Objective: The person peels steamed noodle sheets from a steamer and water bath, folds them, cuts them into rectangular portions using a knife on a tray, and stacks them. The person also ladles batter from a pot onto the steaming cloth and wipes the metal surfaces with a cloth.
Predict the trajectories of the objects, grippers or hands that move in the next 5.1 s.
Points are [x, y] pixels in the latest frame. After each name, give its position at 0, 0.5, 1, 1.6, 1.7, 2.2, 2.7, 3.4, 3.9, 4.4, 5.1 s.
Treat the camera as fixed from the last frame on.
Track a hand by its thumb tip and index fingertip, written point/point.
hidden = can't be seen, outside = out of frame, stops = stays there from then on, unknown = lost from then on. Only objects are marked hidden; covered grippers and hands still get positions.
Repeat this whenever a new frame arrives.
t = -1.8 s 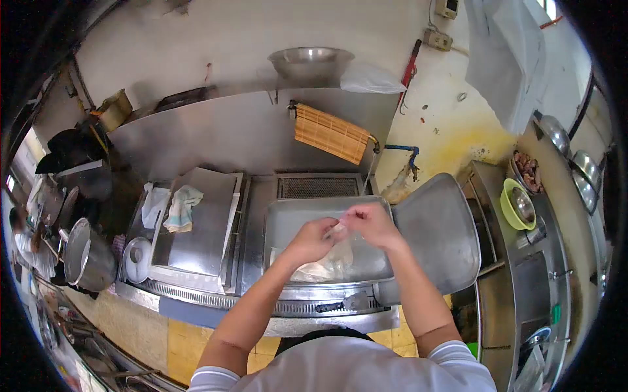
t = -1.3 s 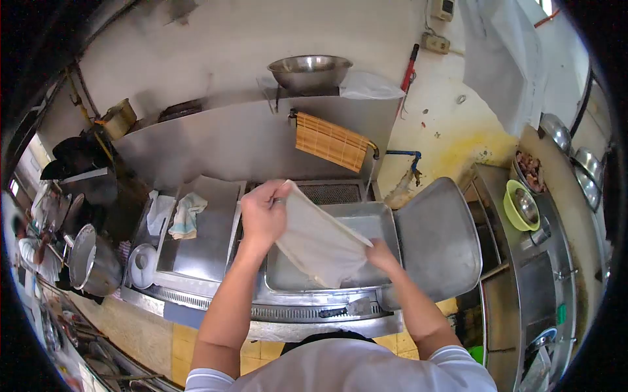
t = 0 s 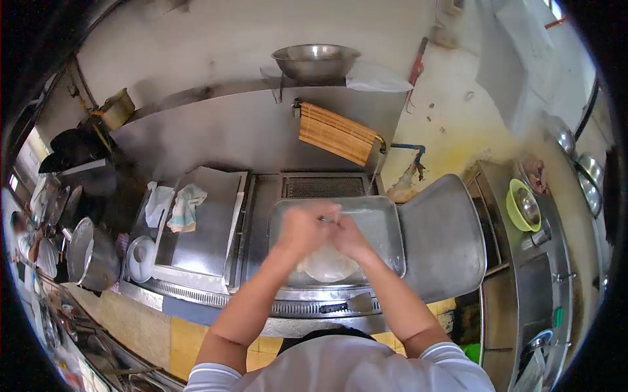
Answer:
white steaming cloth: [328, 263] [321, 261] [316, 246] [322, 260] [329, 269] [325, 271] [327, 268] [346, 226] [338, 234] [339, 231] [331, 238]
left hand: [319, 214]/[327, 206] [297, 267]/[294, 268] [277, 207]/[280, 198] [281, 238]/[286, 228] [311, 247]/[318, 240] [306, 239]/[314, 230] [324, 233]/[328, 227] [230, 199]/[228, 204] [268, 199]/[269, 198] [302, 258]/[302, 250] [284, 264]/[285, 260]
right hand: [333, 229]/[325, 225] [362, 265]/[362, 258] [367, 245]/[362, 241] [367, 254]/[364, 247] [339, 248]/[334, 237] [325, 240]/[319, 235] [335, 237]/[333, 235] [477, 181]/[473, 190] [407, 203]/[404, 203] [380, 259]/[378, 253] [382, 267]/[383, 266]

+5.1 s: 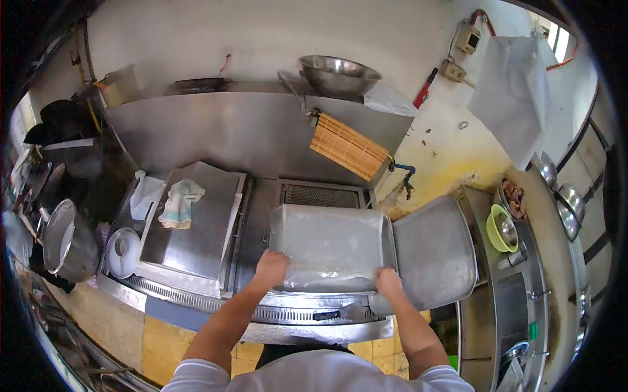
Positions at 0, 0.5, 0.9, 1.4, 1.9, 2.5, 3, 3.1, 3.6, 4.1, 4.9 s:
left hand: [284, 270]/[285, 266] [293, 287]/[294, 282] [302, 320]/[300, 313] [244, 348]/[254, 338] outside outside outside outside unknown
right hand: [378, 277]/[378, 276] [351, 293]/[354, 292] [317, 304]/[319, 294] [255, 365]/[240, 340] outside outside unknown

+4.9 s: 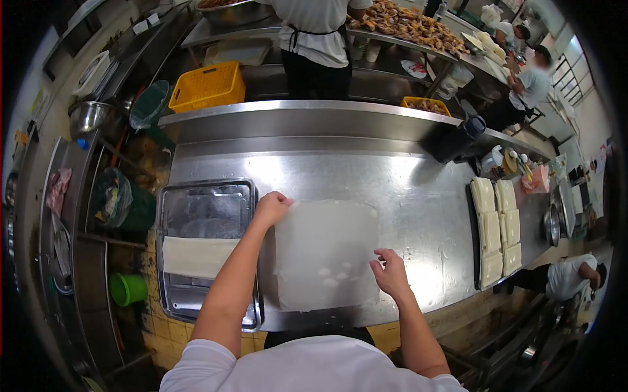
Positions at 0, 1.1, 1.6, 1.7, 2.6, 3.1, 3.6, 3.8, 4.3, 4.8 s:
large steamed noodle sheet: [328, 255] [328, 254] [329, 257] [329, 263] [322, 270] [331, 265] [322, 266] [322, 267] [328, 267] [329, 264]
left hand: [290, 204]/[283, 204] [289, 206]/[281, 204] [283, 222]/[279, 220] [279, 237]/[277, 235] [272, 273]/[269, 269] [284, 242]/[281, 236] [289, 247]/[282, 240] [288, 248]/[284, 243] [291, 251]/[285, 248] [291, 257]/[286, 249]
right hand: [373, 262]/[376, 253] [371, 208]/[370, 207] [384, 218]/[381, 218] [388, 230]/[385, 228] [351, 260]/[366, 238] [281, 265]/[291, 242] [333, 239]/[342, 223] [298, 236]/[295, 226] [347, 246]/[342, 246] [376, 248]/[373, 247]

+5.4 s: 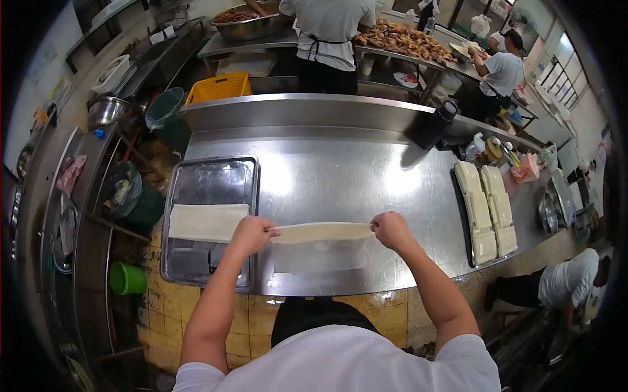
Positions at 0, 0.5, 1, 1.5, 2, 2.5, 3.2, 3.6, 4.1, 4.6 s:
large steamed noodle sheet: [322, 240] [321, 266] [321, 264] [331, 261] [327, 265] [393, 273] [228, 236] [196, 232] [195, 218] [200, 219]
left hand: [277, 232]/[276, 229] [272, 281]/[275, 273] [265, 256]/[264, 251] [284, 265]/[277, 262] [288, 254]/[283, 259] [397, 247]/[388, 248] [178, 209]/[178, 212] [163, 222]/[165, 222] [165, 204]/[167, 201] [171, 209]/[172, 204]
right hand: [374, 226]/[374, 227] [372, 280]/[370, 276] [279, 252]/[282, 245] [289, 258]/[290, 251] [352, 272]/[354, 265] [390, 267]/[391, 263] [283, 246]/[278, 242] [228, 229]/[227, 224] [225, 212]/[225, 207] [228, 215]/[228, 211]

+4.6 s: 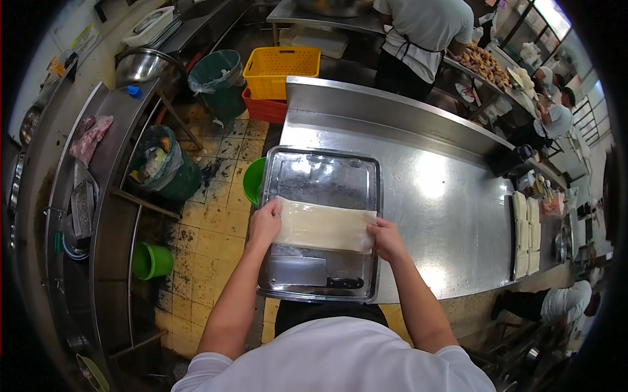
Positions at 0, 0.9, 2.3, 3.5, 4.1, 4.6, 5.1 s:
black-handled cleaver: [312, 273] [308, 274] [325, 237] [324, 238] [320, 242] [310, 271] [308, 276]
left hand: [279, 209]/[276, 202] [268, 243]/[255, 229] [261, 225]/[261, 218] [331, 208]/[330, 197] [326, 200]/[322, 185] [272, 217]/[271, 206] [310, 250]/[311, 241]
right hand: [367, 227]/[362, 220] [341, 286]/[339, 274] [326, 251]/[314, 266] [324, 252]/[314, 267] [321, 239]/[313, 256] [330, 290]/[330, 278] [350, 226]/[353, 215]

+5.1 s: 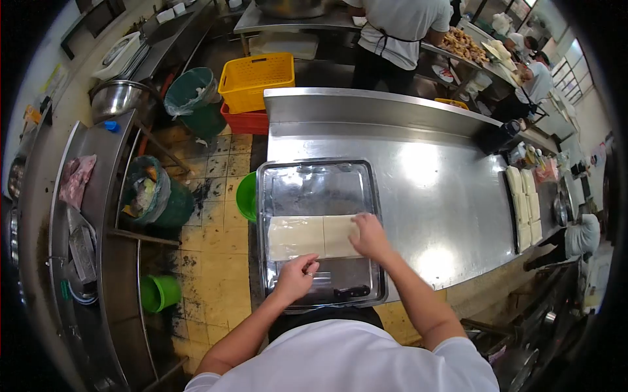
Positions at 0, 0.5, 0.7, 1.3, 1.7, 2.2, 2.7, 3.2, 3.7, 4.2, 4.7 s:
cut rectangular noodle portion: [343, 236] [350, 238] [351, 238] [353, 259] [353, 283] [359, 303] [363, 304] [389, 312] [460, 325] [512, 331] [541, 291]
cut rectangular noodle portion: [296, 237] [296, 237] [296, 237] [296, 237] [296, 237] [297, 243] [297, 243] [304, 249] [425, 281] [511, 304] [535, 272]
left hand: [317, 265]/[316, 256] [311, 271]/[310, 262] [314, 272]/[312, 264] [299, 260]/[298, 252] [300, 225]/[294, 218] [307, 235]/[297, 224] [299, 241]/[298, 233] [301, 245]/[302, 241] [416, 273]/[415, 266] [507, 298]/[505, 295] [531, 272]/[528, 271]
right hand: [351, 234]/[353, 222] [341, 233]/[345, 224] [345, 238]/[344, 233] [361, 257]/[351, 252] [367, 283]/[357, 272] [372, 305]/[364, 293] [374, 306]/[366, 292] [393, 312]/[387, 296] [458, 323]/[452, 310] [508, 334]/[507, 324] [538, 297]/[536, 291]

